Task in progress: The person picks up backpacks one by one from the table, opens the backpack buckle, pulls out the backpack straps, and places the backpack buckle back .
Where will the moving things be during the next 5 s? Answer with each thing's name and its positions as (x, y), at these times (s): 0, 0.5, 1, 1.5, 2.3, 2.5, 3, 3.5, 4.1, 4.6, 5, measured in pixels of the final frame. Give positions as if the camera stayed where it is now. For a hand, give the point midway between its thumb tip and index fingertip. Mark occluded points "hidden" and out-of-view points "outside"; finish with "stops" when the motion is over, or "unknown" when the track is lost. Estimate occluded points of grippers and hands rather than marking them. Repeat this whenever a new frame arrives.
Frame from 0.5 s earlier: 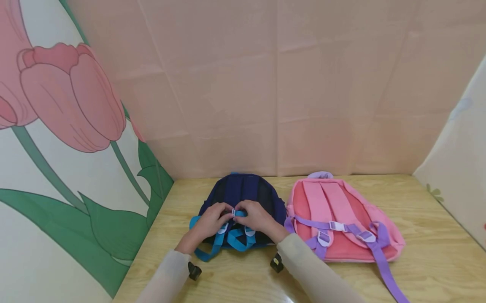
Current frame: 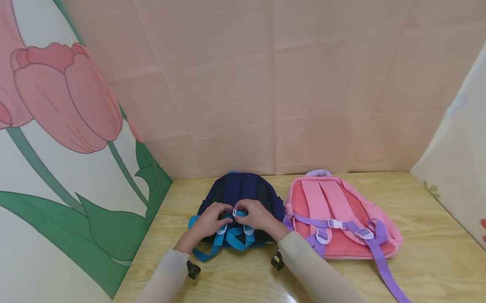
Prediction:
navy backpack's teal chest strap with buckle: (238, 213) (239, 213) (239, 214) (240, 212) (242, 213) (243, 213) (244, 213) (246, 213) (248, 213) (251, 211) (252, 211)
right hand: (244, 215) (248, 216) (250, 215) (251, 215) (254, 215) (255, 215) (258, 215) (260, 214) (263, 213) (267, 212) (270, 213)

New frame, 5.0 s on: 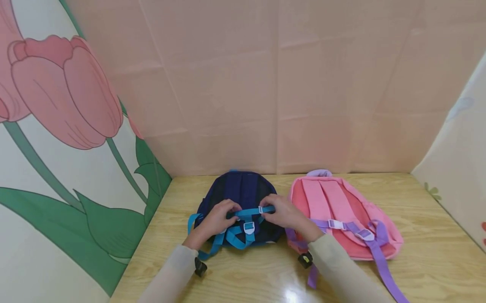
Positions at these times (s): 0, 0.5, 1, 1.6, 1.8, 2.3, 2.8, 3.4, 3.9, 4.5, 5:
left hand: (249, 215) (249, 215) (250, 216) (250, 217) (250, 217) (250, 217) (256, 213) (292, 213) (318, 219) (339, 227) (341, 228)
right hand: (270, 212) (273, 213) (277, 215) (280, 215) (280, 216) (280, 217) (287, 214) (318, 212) (336, 217) (346, 222) (348, 225)

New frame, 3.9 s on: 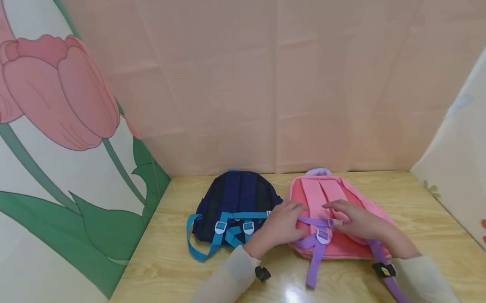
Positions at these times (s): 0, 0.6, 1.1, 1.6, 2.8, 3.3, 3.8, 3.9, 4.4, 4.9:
left hand: (318, 219) (338, 226) (341, 227) (342, 227) (341, 222) stops
right hand: (336, 217) (345, 221) (347, 224) (349, 225) (348, 223) (350, 223) (351, 223) stops

